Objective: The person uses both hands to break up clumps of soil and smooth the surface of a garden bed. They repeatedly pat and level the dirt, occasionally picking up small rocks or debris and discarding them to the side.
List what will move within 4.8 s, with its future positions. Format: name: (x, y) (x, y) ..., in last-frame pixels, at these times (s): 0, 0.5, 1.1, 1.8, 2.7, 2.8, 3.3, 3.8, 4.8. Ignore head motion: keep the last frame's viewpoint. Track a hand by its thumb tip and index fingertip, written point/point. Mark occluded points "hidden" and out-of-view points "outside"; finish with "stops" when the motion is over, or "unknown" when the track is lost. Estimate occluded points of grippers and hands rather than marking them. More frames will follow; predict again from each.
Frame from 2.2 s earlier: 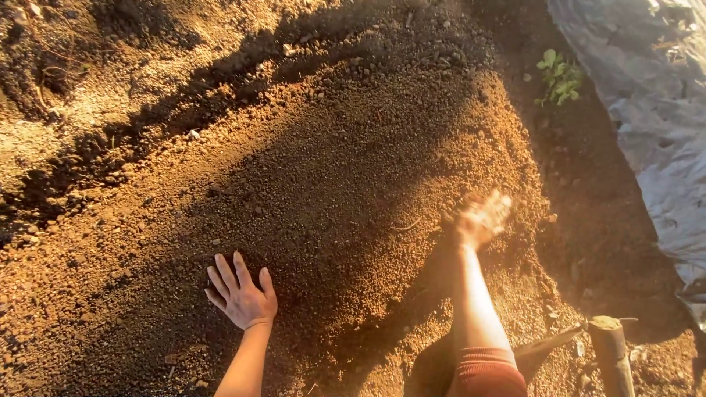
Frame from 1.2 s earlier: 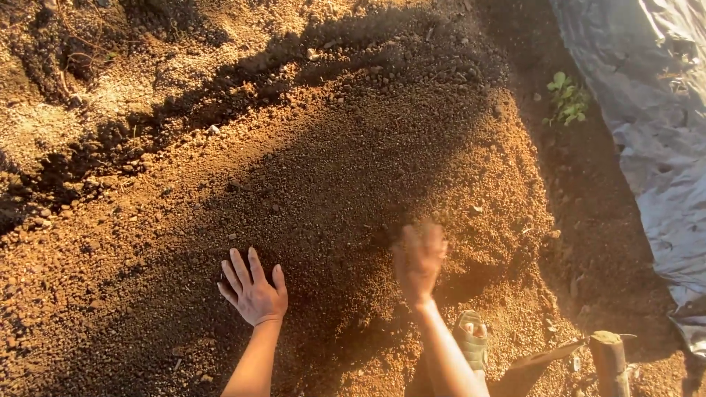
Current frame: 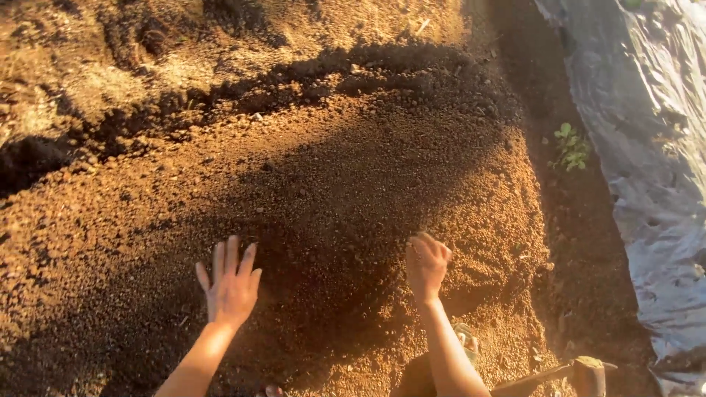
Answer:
left hand: (259, 268)/(251, 245) (219, 291)/(199, 271) (221, 289)/(200, 270) (220, 291)/(202, 271) (212, 299)/(195, 281) (200, 313)/(184, 297) outside outside (125, 335)/(125, 328)
right hand: (408, 248)/(408, 242) (377, 243)/(379, 245) (375, 248)/(381, 243) (436, 276)/(453, 270) (332, 343)/(338, 314) (346, 392)/(320, 370) outside/(259, 388) outside (311, 273)/(307, 251)

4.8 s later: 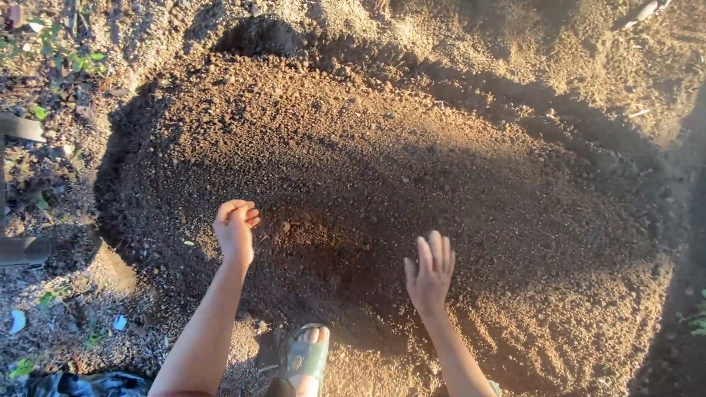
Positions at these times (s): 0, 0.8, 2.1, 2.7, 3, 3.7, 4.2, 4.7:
left hand: (250, 209)/(252, 203) (275, 221)/(278, 213) (278, 190)/(275, 181) (419, 175)/(422, 172) (387, 175)/(390, 175) (316, 249)/(320, 229) (170, 295)/(138, 305) (101, 317)/(74, 321)

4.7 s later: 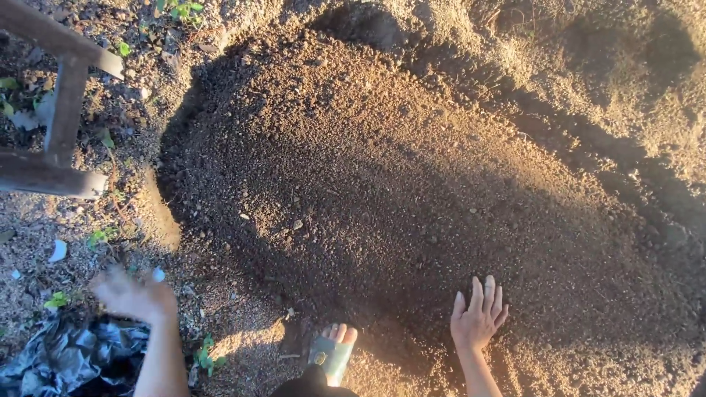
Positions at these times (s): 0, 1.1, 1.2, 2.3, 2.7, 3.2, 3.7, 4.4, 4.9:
left hand: (141, 269)/(118, 269) (253, 279)/(224, 275) (259, 270)/(234, 266) (295, 210)/(298, 199) (355, 248)/(361, 226) (248, 217)/(221, 222) (364, 214)/(367, 208) (299, 256)/(275, 268) (394, 204)/(391, 182)
right hand: (460, 294)/(475, 279) (458, 294)/(473, 279) (459, 293)/(473, 278) (458, 295)/(473, 280) (459, 296)/(473, 281) (459, 295)/(474, 280) (459, 294)/(473, 280) (458, 293)/(472, 278) (434, 267)/(454, 250)

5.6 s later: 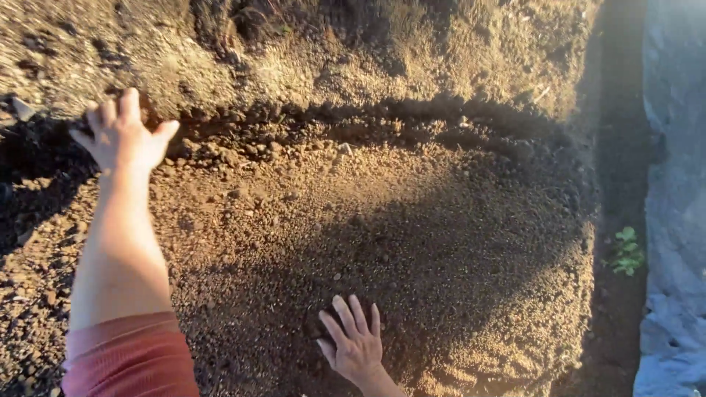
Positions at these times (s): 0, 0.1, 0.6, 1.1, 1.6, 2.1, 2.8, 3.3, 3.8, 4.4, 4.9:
clump of brown soil: hidden hidden hidden (184, 145) (200, 119) (208, 127) (220, 139) outside (53, 277) (75, 288) outside
left hand: (175, 125)/(135, 95) (173, 130)/(138, 107) (66, 161)/(28, 147) (194, 146)/(183, 146) (221, 120)/(172, 114) (249, 101)/(226, 81) (258, 165)/(250, 159) (4, 246)/(4, 237) (70, 265)/(47, 259) (91, 270)/(89, 283) outside

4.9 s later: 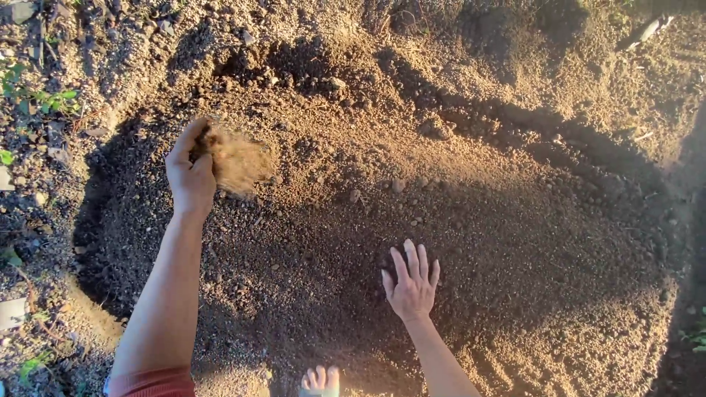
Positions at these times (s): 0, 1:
clump of brown soil: (206, 143) (167, 142)
left hand: (204, 156)/(199, 119) (167, 132)/(164, 133)

